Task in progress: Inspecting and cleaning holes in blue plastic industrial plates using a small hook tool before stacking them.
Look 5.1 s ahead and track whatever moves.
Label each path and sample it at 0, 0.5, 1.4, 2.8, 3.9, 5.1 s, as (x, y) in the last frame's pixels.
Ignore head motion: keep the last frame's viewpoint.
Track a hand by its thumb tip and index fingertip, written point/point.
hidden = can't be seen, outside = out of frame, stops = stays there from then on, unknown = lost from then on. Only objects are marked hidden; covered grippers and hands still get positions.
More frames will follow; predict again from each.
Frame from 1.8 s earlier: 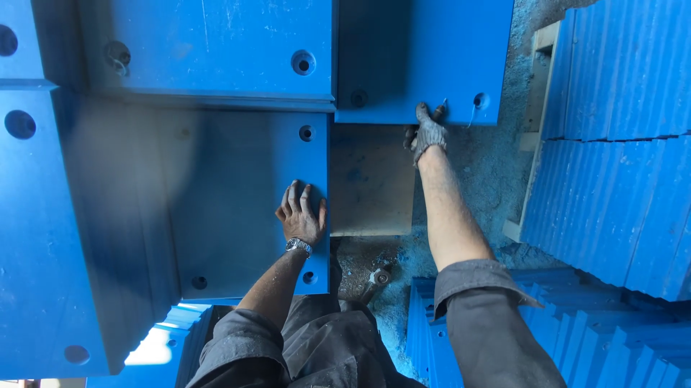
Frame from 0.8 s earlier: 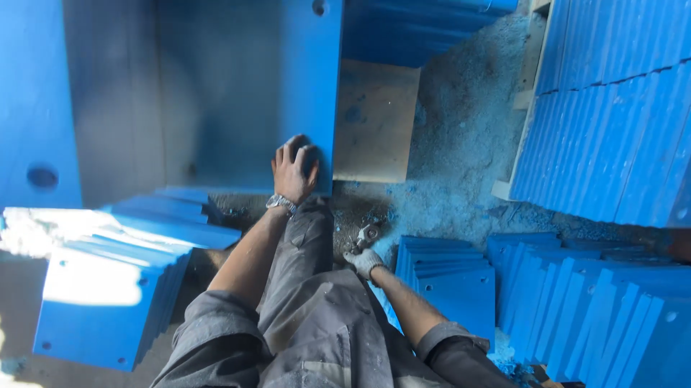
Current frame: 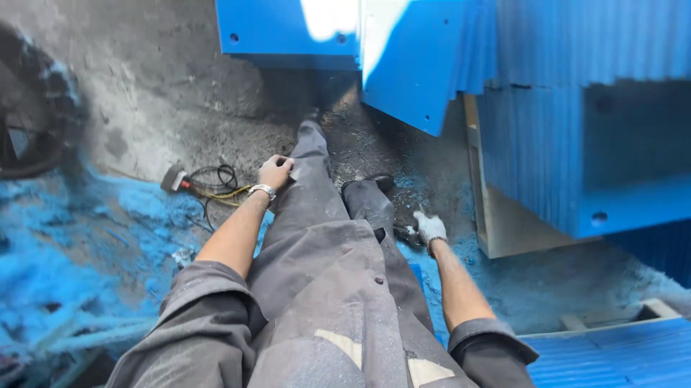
small hook tool: (421, 209) (413, 148) (461, 88) hidden (590, 173) outside
blue plastic plate with corner holes: (410, 56) (410, 56) (434, 6) (600, 106) outside (687, 97)
left hand: (291, 159)/(285, 161) (267, 151)/(263, 151) (411, 21)/(407, 21) (552, 24)/(538, 53) (553, 68)/(511, 54) (623, 91)/(682, 26)
right hand: (416, 211)/(421, 220) (399, 153)/(408, 157) (447, 89)/(461, 92) (492, 234)/(500, 247) (584, 170)/(591, 176) outside

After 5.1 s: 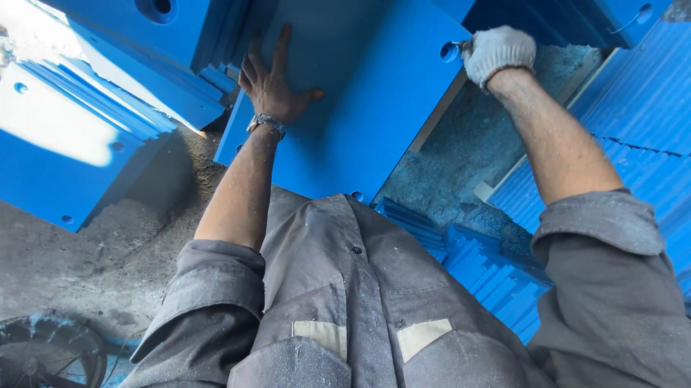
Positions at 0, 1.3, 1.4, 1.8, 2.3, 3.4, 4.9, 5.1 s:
small hook tool: (464, 46) (450, 54) (463, 47) (429, 10) outside outside (274, 133) (267, 137)
blue plastic plate with corner holes: (348, 88) (346, 91) (348, 90) (344, 78) (316, 79) (325, 77) (340, 86) (330, 72)
left hand: (322, 98)/(284, 29) (324, 101)/(291, 40) (325, 102)/(290, 40) (324, 97)/(266, 30) (322, 99)/(255, 33) (318, 102)/(262, 41) (311, 156)/(284, 153) (312, 153)/(284, 153)
right hand: (465, 48)/(481, 54) (453, 51)/(474, 49) (460, 49)/(487, 49) (432, 18)/(447, 14) outside outside (269, 134)/(286, 129) (247, 138)/(262, 133)

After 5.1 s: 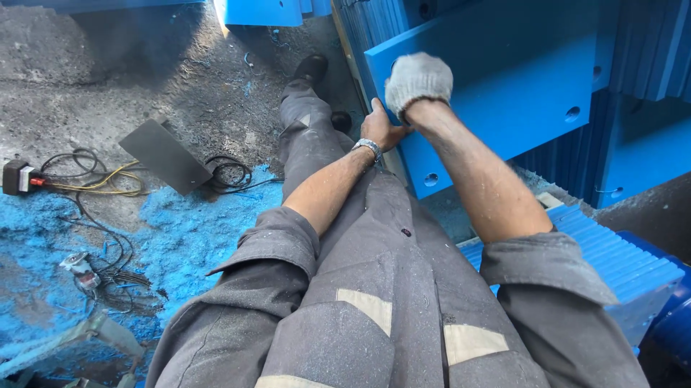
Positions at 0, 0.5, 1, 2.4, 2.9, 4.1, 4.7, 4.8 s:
small hook tool: (412, 88) (395, 85) (450, 160) (420, 159) (477, 163) (512, 148) (358, 209) (320, 201)
blue plastic plate with corner holes: (491, 78) (487, 82) (467, 73) (449, 74) (503, 77) (457, 154) stops
blue plastic plate with corner holes: (259, 10) (259, 10) (259, 10) (259, 10) (259, 10) (259, 10) (259, 10) outside
left hand: (412, 126)/(380, 107) (410, 121)/(380, 106) (413, 125)/(386, 106) (408, 121)/(379, 107) (394, 105)/(374, 103) (423, 94)/(418, 95) outside outside
right hand: (394, 75)/(406, 81) (406, 80)/(419, 83) (448, 165)/(456, 164) (430, 164)/(434, 172) (464, 160)/(466, 164) (504, 141)/(498, 143) (345, 207)/(345, 211) (310, 201)/(311, 206)

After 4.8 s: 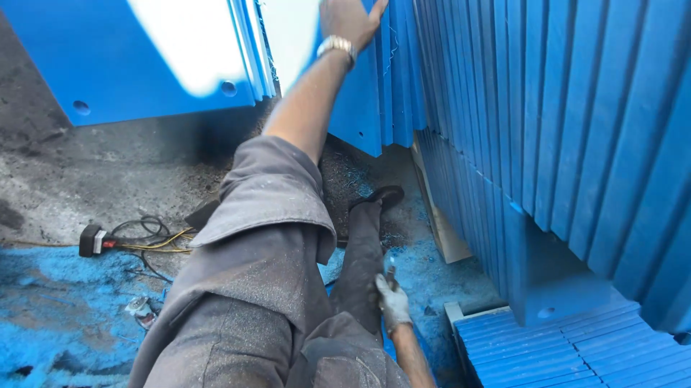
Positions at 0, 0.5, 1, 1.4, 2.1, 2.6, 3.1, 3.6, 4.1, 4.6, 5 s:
small hook tool: (391, 275) (373, 177) hidden hidden hidden hidden hidden (545, 307) (560, 253) outside outside
blue plastic plate with corner holes: (324, 65) (325, 78) (284, 88) (370, 168) (491, 315) (419, 290) (463, 288) outside (674, 163) outside outside
left hand: (381, 5)/outside (338, 14)/(326, 7) (263, 24)/(276, 60) (347, 87)/(354, 123) (581, 352)/(609, 334) (464, 287)/(468, 258) (534, 310)/(545, 285) outside (573, 133)/(562, 107) (655, 144)/(686, 93) outside
right hand: (381, 275)/(381, 278) (366, 173)/(360, 180) (308, 175)/(305, 189) (391, 246)/(392, 266) (404, 335)/(391, 328) (374, 325)/(368, 317) (417, 313)/(411, 307) (539, 302)/(523, 301) (548, 248)/(534, 261) outside/(689, 243) outside

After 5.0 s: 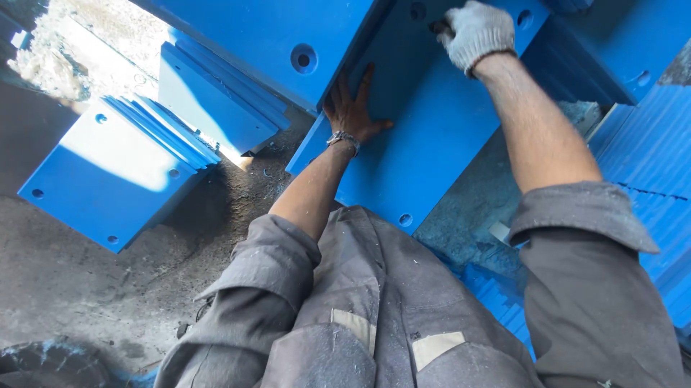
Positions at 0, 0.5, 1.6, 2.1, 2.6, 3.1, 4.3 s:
small hook tool: (439, 27) outside (521, 61) (525, 99) (509, 122) (493, 148) (457, 175)
left hand: (391, 125)/(368, 66) (392, 131)/(371, 69) (396, 132)/(374, 73) (391, 135)/(374, 73) (388, 135)/(371, 73) (382, 160)/(380, 105) (362, 168)/(412, 130)
right hand: (441, 31)/(450, 24) (454, 3)/outside (519, 59)/(538, 54) (526, 101)/(537, 95) (498, 93)/(511, 102) (498, 155)/(503, 153) (460, 183)/(467, 183)

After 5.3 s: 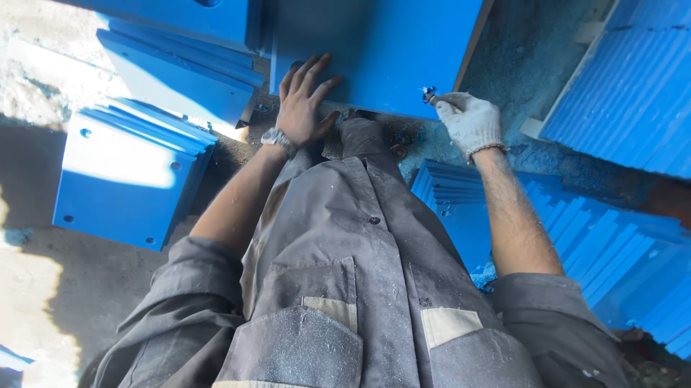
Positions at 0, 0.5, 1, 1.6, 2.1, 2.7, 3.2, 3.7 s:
small hook tool: (435, 100) (312, 65) (311, 56) (345, 59) (376, 61) (439, 110) (411, 130) (309, 151)
blue plastic plate with corner holes: (373, 38) (401, 20) outside outside outside outside outside outside
left hand: (333, 116)/(340, 78) (310, 94)/(281, 81) (313, 93)/(281, 80) (313, 88)/(280, 78) (313, 91)/(309, 93) (302, 55)/(305, 62) (289, 156)/(285, 158) (241, 217)/(246, 219)
right hand: (438, 105)/(438, 99) (315, 71)/(320, 56) (314, 58)/(317, 42) (296, 71)/(314, 64) (377, 75)/(386, 62) (445, 80)/(423, 97) (400, 139)/(397, 148) (304, 166)/(320, 165)

